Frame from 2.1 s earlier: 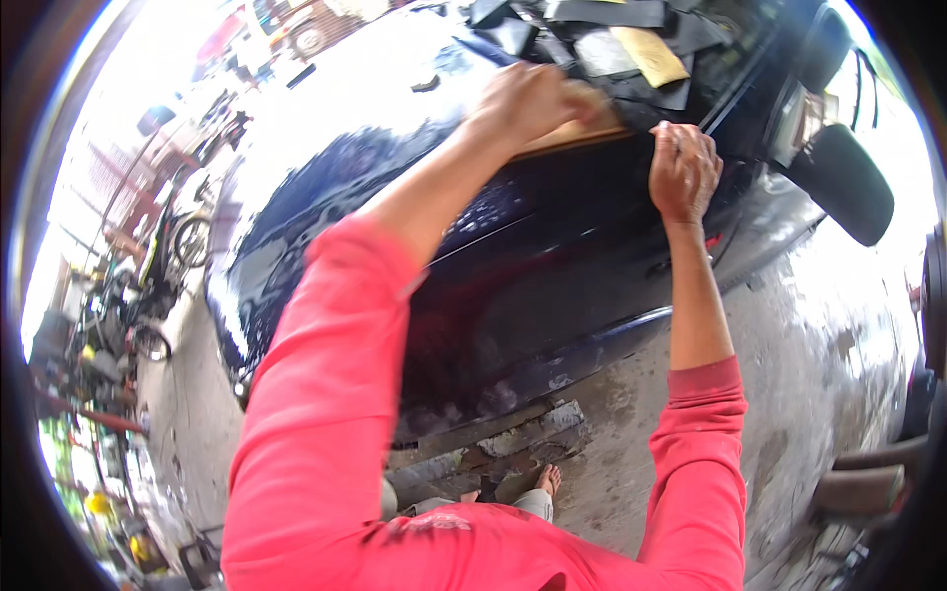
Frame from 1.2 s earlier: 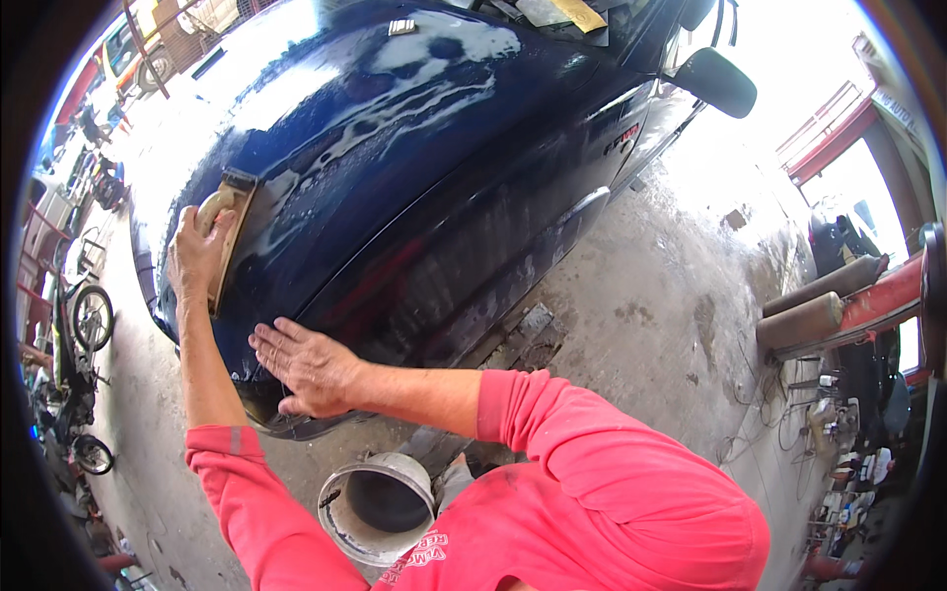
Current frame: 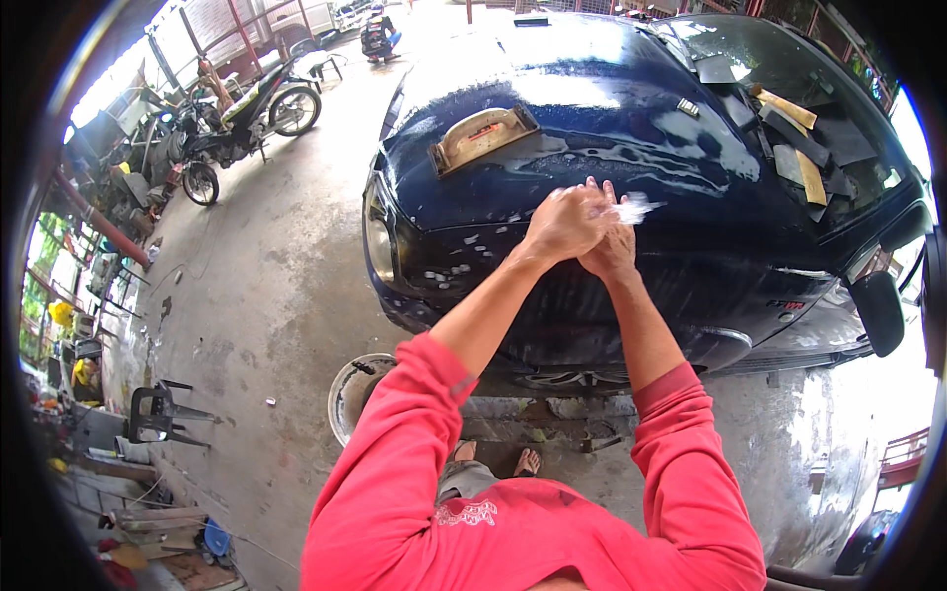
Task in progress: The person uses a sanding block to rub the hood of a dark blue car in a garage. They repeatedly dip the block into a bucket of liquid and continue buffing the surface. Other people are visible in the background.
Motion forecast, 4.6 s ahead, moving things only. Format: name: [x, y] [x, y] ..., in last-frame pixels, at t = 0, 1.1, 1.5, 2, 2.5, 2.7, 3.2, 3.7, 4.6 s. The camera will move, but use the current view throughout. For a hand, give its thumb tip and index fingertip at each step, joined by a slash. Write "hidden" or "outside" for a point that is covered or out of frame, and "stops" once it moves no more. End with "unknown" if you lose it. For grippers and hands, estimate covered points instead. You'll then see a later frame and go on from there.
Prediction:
wooden sanding block with handle: [485, 139] [494, 141] hidden hidden hidden hidden hidden [494, 133] [497, 159]
left hand: [590, 208]/[588, 206] [506, 125]/[490, 115] [665, 197]/[652, 160] [722, 251]/[709, 196] [726, 256]/[714, 204] [717, 250]/[706, 200] [641, 197]/[632, 161] [504, 132]/[480, 117] [513, 161]/[476, 151]
right hand: [572, 222]/[589, 189] [679, 209]/[700, 191] [642, 211]/[682, 169] [634, 207]/[675, 166] stops

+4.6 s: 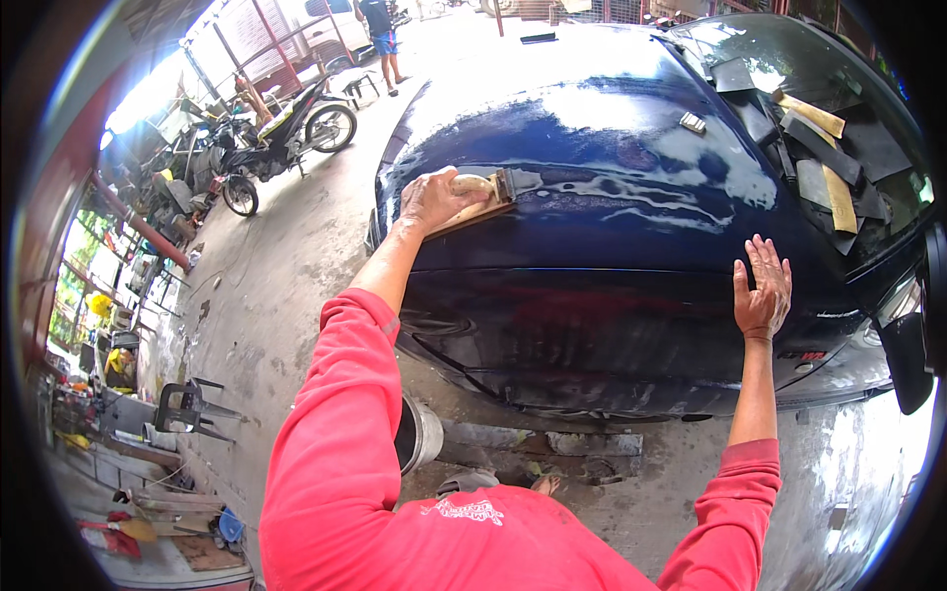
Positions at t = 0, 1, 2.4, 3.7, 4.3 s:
wooden sanding block with handle: [468, 199] [450, 207] [556, 218] [665, 211] [551, 200]
left hand: [489, 199]/[455, 189] [408, 87]/[432, 119] [555, 230]/[526, 199] [614, 214]/[601, 175] [447, 425]/[423, 423]
right hand: [741, 263]/[750, 242] [757, 261]/[758, 238] [797, 273]/[806, 249] [665, 219]/[685, 189] [546, 190]/[567, 177]

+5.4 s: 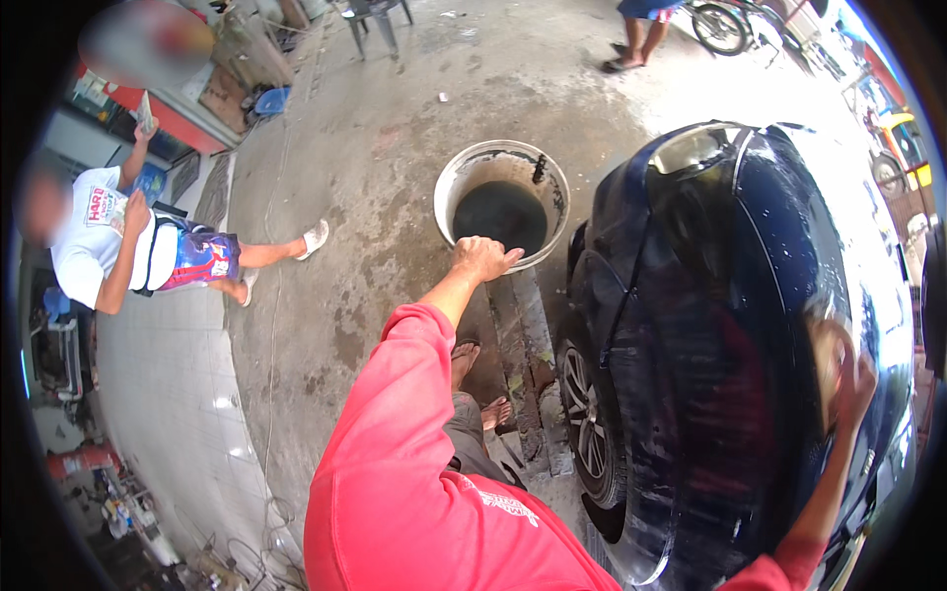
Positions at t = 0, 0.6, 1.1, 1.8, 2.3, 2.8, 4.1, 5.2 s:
wooden sanding block with handle: [829, 369] [826, 397] [827, 347] [815, 467] [822, 452] [828, 279] [804, 483] [828, 324]
right hand: [850, 353]/[845, 366] [849, 381]/[842, 392] [842, 343]/[842, 364] [826, 458]/[824, 471] [835, 451]/[833, 468] [835, 265]/[840, 297] [822, 468]/[813, 486] [847, 296]/[849, 305]

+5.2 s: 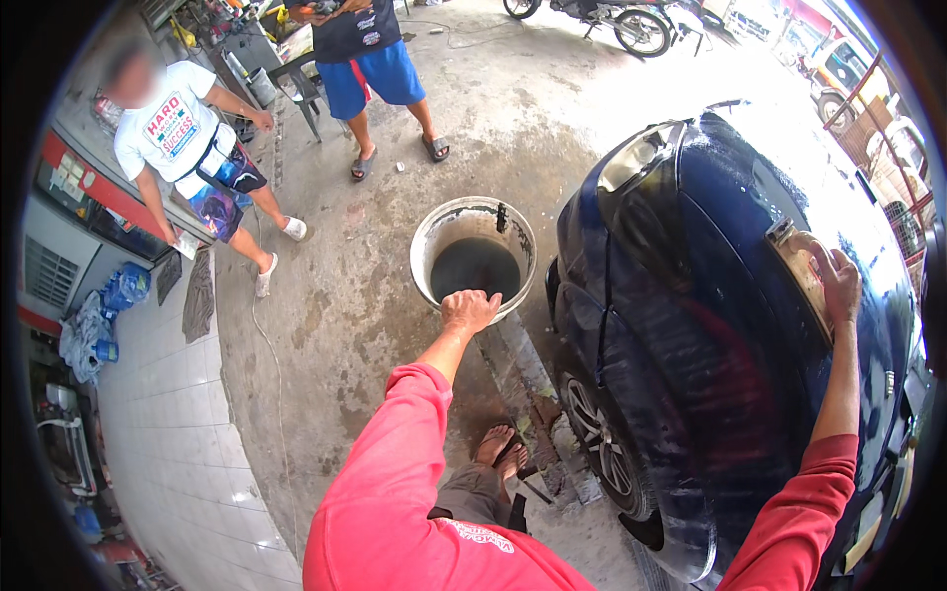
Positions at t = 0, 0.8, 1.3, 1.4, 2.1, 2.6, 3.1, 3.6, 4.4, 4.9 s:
wooden sanding block with handle: [806, 278] [804, 267] [806, 262] [807, 265] [805, 267] [810, 297] [796, 324] [806, 288] [774, 323] [792, 357]
left hand: [499, 296]/[478, 305] [493, 336]/[486, 289] [485, 337]/[477, 290] [482, 337]/[472, 288] [488, 336]/[471, 288] [456, 292]/[450, 297] [576, 210]/[576, 229] [804, 252]/[804, 275] [769, 277]/[764, 297] [791, 292]/[785, 311]
right hand: [817, 244]/[822, 252] [822, 312]/[852, 296] [813, 306]/[843, 293] [811, 305]/[841, 293] [813, 304]/[844, 294] [816, 343]/[851, 326] [802, 364]/[838, 337] [865, 385]/[881, 380] [867, 426]/[871, 429] [877, 416]/[877, 431]

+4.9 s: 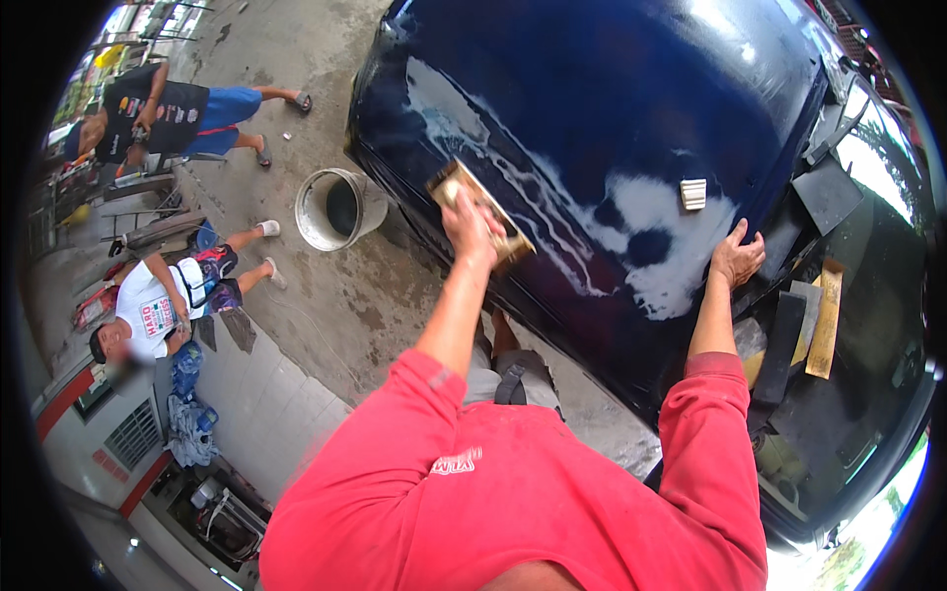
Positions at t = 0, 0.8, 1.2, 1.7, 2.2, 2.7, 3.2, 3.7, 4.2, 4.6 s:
wooden sanding block with handle: [481, 214] [483, 217] [475, 193] [499, 228] [472, 175] [473, 188] [426, 157] [476, 183] [483, 207] [476, 209]
left hand: [451, 171]/[466, 178] [451, 174]/[467, 181] [447, 159]/[461, 167] [473, 191]/[481, 194] [455, 160]/[465, 171] [452, 153]/[459, 162] [390, 135]/[408, 139] [451, 164]/[463, 170] [449, 163]/[459, 167] [446, 156]/[460, 165]

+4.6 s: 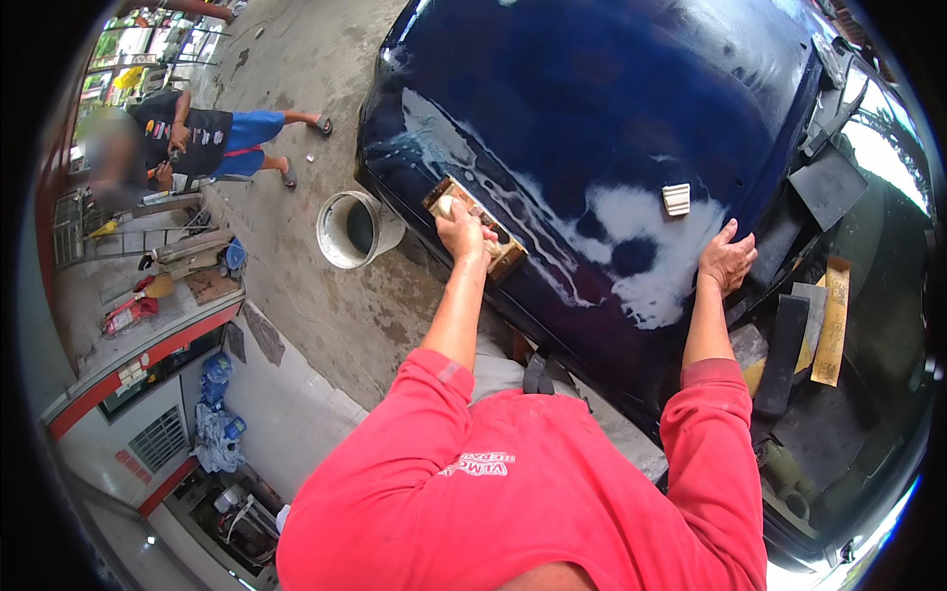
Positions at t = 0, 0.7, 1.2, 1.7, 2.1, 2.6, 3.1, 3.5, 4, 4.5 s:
wooden sanding block with handle: [473, 228] [469, 215] [480, 230] [469, 197] [465, 192] [449, 174] [474, 235] [471, 224] [466, 205] [471, 214]
left hand: [442, 179]/[456, 187] [443, 178]/[459, 184] [451, 188]/[460, 192] [452, 176]/[462, 185] [448, 176]/[461, 183] [420, 149]/[434, 158] [446, 197]/[461, 206] [446, 190]/[457, 196] [449, 181]/[458, 186] [444, 190]/[461, 193]

